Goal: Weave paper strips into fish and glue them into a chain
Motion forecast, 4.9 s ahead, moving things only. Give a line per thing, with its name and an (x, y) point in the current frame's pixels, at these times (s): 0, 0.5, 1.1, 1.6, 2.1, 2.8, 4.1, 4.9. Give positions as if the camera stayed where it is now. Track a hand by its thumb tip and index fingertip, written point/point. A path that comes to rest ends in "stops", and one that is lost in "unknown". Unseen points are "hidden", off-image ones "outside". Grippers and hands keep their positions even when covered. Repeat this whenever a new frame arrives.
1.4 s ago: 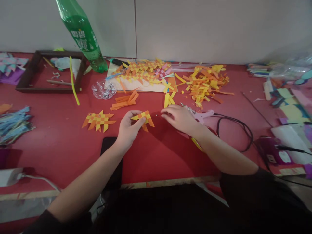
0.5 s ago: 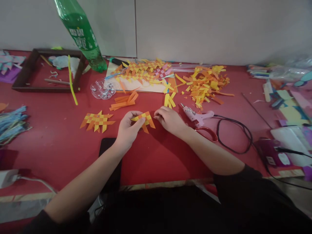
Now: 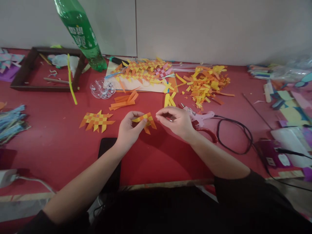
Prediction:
left hand: (146, 118)/(143, 116) (150, 121)/(145, 120) (152, 122)/(147, 121) (153, 125)/(148, 122) (152, 124)/(147, 121) (151, 125)/(149, 122) (148, 125)/(149, 125) (153, 126)/(150, 125)
right hand: (158, 115)/(157, 116) (156, 122)/(153, 123) (158, 122)/(155, 122) (156, 122)/(152, 122) (155, 123)/(158, 115) (154, 123)/(155, 120) (155, 127)/(153, 124) (157, 126)/(155, 122)

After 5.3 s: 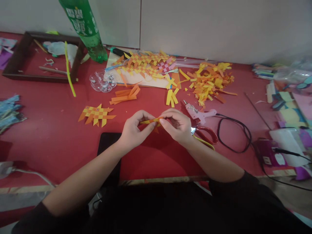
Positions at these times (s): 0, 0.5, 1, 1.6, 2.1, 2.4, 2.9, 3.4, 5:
woven orange and yellow paper fish: (154, 122) (155, 124) (155, 125) (157, 119) (157, 120) (156, 120) (156, 121) (155, 119) (169, 134)
small googly eye: hidden (159, 118) hidden hidden hidden hidden hidden (155, 112) hidden
left hand: (156, 123)/(152, 122) (155, 122)/(150, 118) (154, 122)/(151, 116) (153, 121)/(153, 119) (152, 122)/(154, 120) (152, 122)/(154, 120) (152, 122)/(154, 120) (153, 116)/(150, 115) (104, 116)/(91, 112)
right hand: (161, 120)/(159, 120) (163, 113)/(158, 116) (160, 115)/(158, 122) (164, 119)/(158, 114) (157, 123)/(156, 118) (157, 123)/(157, 120) (158, 122)/(157, 121) (161, 115)/(161, 120) (174, 130)/(174, 133)

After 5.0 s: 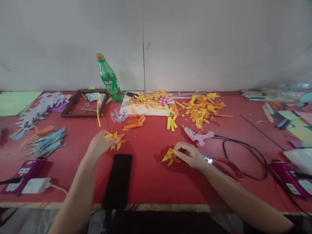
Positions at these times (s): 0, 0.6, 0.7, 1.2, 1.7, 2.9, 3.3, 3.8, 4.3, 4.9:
pink hot glue gun: (196, 136) (196, 136) (196, 136) (196, 136) (196, 136) (208, 134) (185, 146) (193, 152) (193, 154) (182, 147)
woven orange and yellow paper fish: (171, 155) (169, 160) (170, 157) (168, 161) stops
woven orange and yellow paper fish: (111, 138) (138, 139) (147, 141) (151, 138) (154, 140) (148, 133) (153, 134) (157, 139) (151, 131) (157, 136)
short chain of woven paper fish: (117, 140) (144, 143) (153, 147) (157, 146) (157, 149) stops
left hand: (118, 140)/(109, 138) (139, 136)/(137, 136) (150, 139)/(146, 140) (150, 138)/(148, 132) (149, 137)/(149, 130) (146, 132)/(143, 127) (152, 137)/(147, 133) (150, 140)/(150, 142) (148, 135)/(142, 136) (159, 139)/(152, 133)
right hand: (175, 151)/(176, 154) (170, 152)/(172, 155) (170, 152)/(174, 154) (167, 153)/(171, 157) (188, 135)/(187, 136) (202, 138)/(201, 136) (183, 150)/(182, 141) (187, 151)/(186, 146) (188, 151)/(188, 147) (182, 150)/(180, 144)

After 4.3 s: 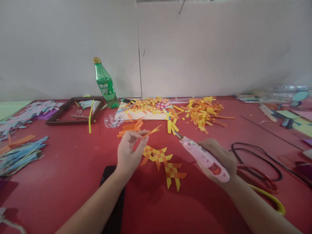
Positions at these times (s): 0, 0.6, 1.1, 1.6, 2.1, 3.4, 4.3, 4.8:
pink hot glue gun: (204, 158) (189, 151) (189, 155) (188, 155) (189, 156) (192, 151) (187, 155) (197, 145)
woven orange and yellow paper fish: (150, 133) (157, 139) (156, 142) (156, 142) (157, 141) (156, 142) (156, 141) (148, 134)
left hand: (147, 138)/(140, 139) (160, 142)/(152, 137) (158, 142)/(154, 139) (159, 144)/(156, 140) (159, 145)/(156, 141) (158, 145)/(156, 141) (158, 144)/(155, 140) (150, 135)/(146, 134)
right hand: (197, 154)/(197, 149) (190, 155)/(186, 147) (192, 157)/(191, 156) (192, 157)/(193, 159) (193, 157)/(195, 159) (196, 154)/(201, 160) (192, 158)/(198, 162) (213, 150)/(200, 141)

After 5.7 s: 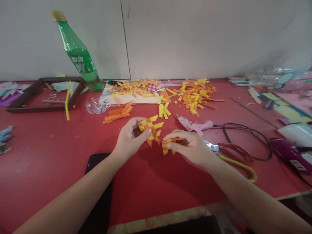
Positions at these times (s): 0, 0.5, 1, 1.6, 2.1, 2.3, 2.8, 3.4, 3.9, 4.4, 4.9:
woven orange and yellow paper fish: (169, 145) (168, 143) (168, 143) (167, 143) (167, 141) (167, 142) (167, 138) (171, 146) (172, 150) (168, 150) (168, 150)
woven orange and yellow paper fish: (149, 125) (153, 130) (154, 131) (154, 132) (154, 132) (154, 133) (153, 136) (157, 154) (160, 161) (158, 138) (156, 135)
left hand: (153, 130)/(147, 122) (159, 138)/(154, 128) (159, 138)/(156, 128) (161, 140)/(156, 128) (161, 140)/(154, 129) (161, 140)/(154, 129) (159, 140)/(157, 132) (157, 145)/(165, 147) (158, 153)/(169, 154) (161, 145)/(159, 144) (166, 147)/(163, 138)
right hand: (165, 143)/(165, 141) (163, 144)/(169, 129) (163, 143)/(168, 130) (162, 142)/(167, 128) (163, 140)/(164, 139) (163, 140)/(165, 139) (166, 140)/(166, 139) (170, 148)/(168, 150) (172, 152)/(169, 155) (168, 145)/(172, 149) (167, 140)/(172, 147)

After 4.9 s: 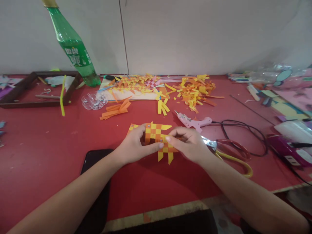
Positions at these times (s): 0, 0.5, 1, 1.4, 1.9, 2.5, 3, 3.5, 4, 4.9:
pink hot glue gun: (193, 122) (193, 122) (190, 123) (201, 106) (178, 134) (177, 133) (178, 133) (180, 131) (179, 132) (178, 133)
woven orange and yellow paper fish: (166, 146) (159, 131) (148, 121) (145, 119) (140, 117) stops
woven orange and yellow paper fish: (155, 131) (144, 118) (133, 113) (127, 112) (122, 113) (123, 113) stops
small googly eye: (161, 140) (152, 125) (141, 118) (138, 117) (133, 116) stops
left hand: (164, 143)/(161, 134) (155, 127)/(153, 121) (151, 125)/(147, 122) (148, 121)/(145, 122) (145, 119)/(141, 118) (147, 120)/(142, 118) (147, 121)/(142, 119) (146, 121)/(143, 120) (146, 121)/(144, 121) (147, 121)/(144, 118)
right hand: (165, 136)/(170, 143) (164, 136)/(165, 138) (204, 123)/(193, 117) (197, 119)/(199, 106) (179, 138)/(176, 135) (180, 137)/(182, 138) (181, 137)/(185, 140) (182, 137)/(188, 140) (182, 136)/(187, 140) (182, 137)/(184, 140)

